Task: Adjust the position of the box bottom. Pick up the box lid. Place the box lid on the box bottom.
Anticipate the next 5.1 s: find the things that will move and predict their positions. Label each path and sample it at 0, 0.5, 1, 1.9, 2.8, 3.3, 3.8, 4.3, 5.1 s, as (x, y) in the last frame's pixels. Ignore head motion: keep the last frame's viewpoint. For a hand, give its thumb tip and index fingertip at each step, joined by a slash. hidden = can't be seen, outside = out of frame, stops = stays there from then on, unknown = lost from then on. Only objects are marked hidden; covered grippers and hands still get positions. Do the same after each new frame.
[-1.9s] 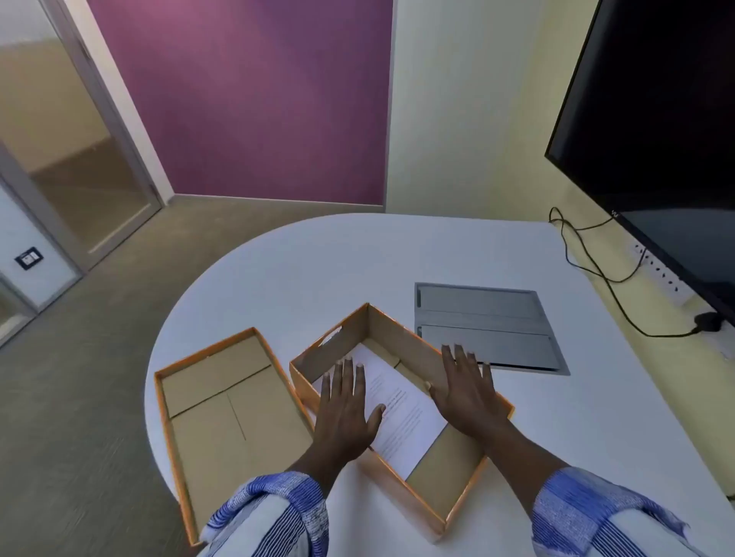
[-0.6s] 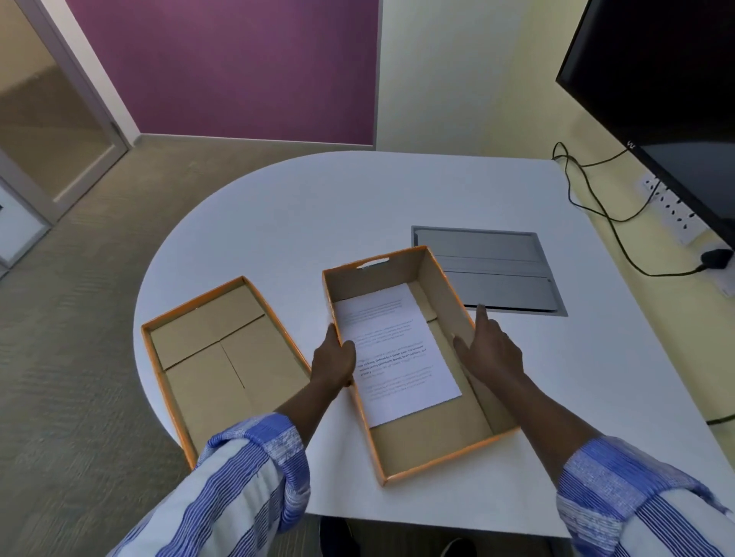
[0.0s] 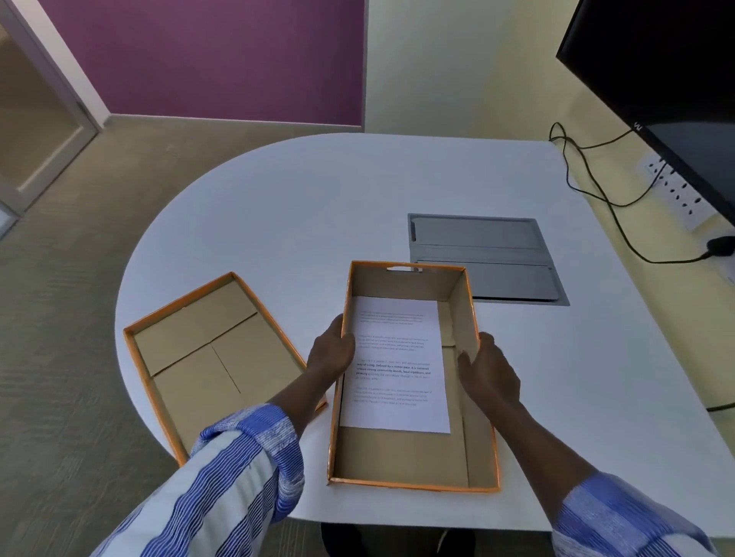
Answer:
orange cardboard box bottom: (411, 379) (406, 483) stops
orange cardboard box lid: (220, 362) (220, 362) (223, 378) (209, 301) (360, 293) (429, 341) (417, 345) (418, 351) (422, 363)
left hand: (349, 329)/(347, 313) (261, 343)/(236, 335) (190, 429)/(155, 441) (180, 312)/(207, 320) (276, 289)/(287, 303) (363, 307)/(355, 310) (351, 325)/(338, 333) (350, 345)/(337, 355) (363, 308)/(333, 306)
right hand: (462, 355)/(482, 340) (313, 341)/(328, 296) (258, 410)/(272, 361) (199, 314)/(212, 346) (426, 265)/(420, 261) (506, 357)/(496, 365) (481, 362)/(484, 355) (482, 374)/(486, 364) (489, 390)/(485, 377)

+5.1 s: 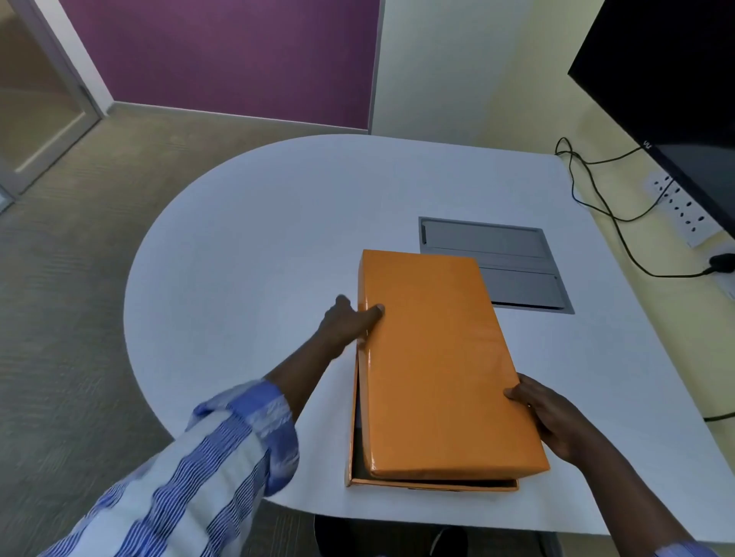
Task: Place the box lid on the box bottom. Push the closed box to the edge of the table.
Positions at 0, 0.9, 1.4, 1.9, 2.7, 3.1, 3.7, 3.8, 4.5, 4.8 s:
orange cardboard box lid: (436, 362) (436, 361) (431, 368) (427, 367) (422, 363) (422, 364) (421, 368) (421, 368) (421, 367) (434, 370)
left hand: (383, 305)/(350, 302) (379, 273)/(367, 268) (372, 278)/(366, 265) (376, 273)/(363, 267) (377, 461)/(350, 416) (391, 405)/(349, 371) (395, 301)/(369, 269) (395, 301)/(369, 269) (344, 327)/(370, 342) (362, 327)/(385, 341)
right hand: (504, 389)/(498, 378) (506, 392)/(497, 413) (499, 409)/(482, 439) (497, 411)/(494, 443) (477, 480)/(489, 451) (464, 428)/(483, 395) (431, 311)/(457, 283) (432, 312)/(457, 284) (481, 343)/(466, 361) (504, 346)/(481, 366)

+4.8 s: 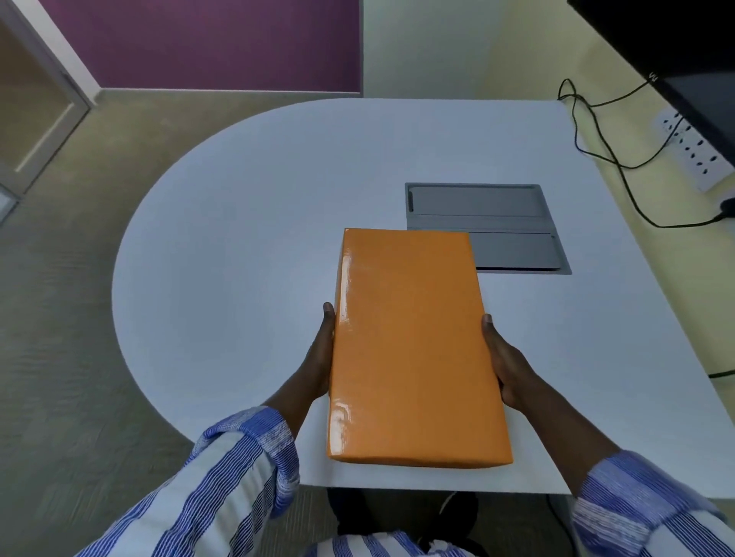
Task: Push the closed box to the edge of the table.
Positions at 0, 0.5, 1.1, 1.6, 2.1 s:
orange cardboard box bottom: hidden (451, 380) (580, 409) (615, 409) (625, 405)
orange cardboard box lid: (413, 342) (533, 341) (661, 370) (690, 362) (705, 356)
left hand: (333, 304)/(363, 317) (476, 310)/(461, 316) (606, 338)/(566, 342) (638, 329)/(602, 337) (638, 316)/(623, 330)
right hand: (481, 315)/(463, 336) (609, 310)/(604, 315) (638, 366)/(660, 328) (669, 359)/(688, 325) (679, 352)/(699, 321)

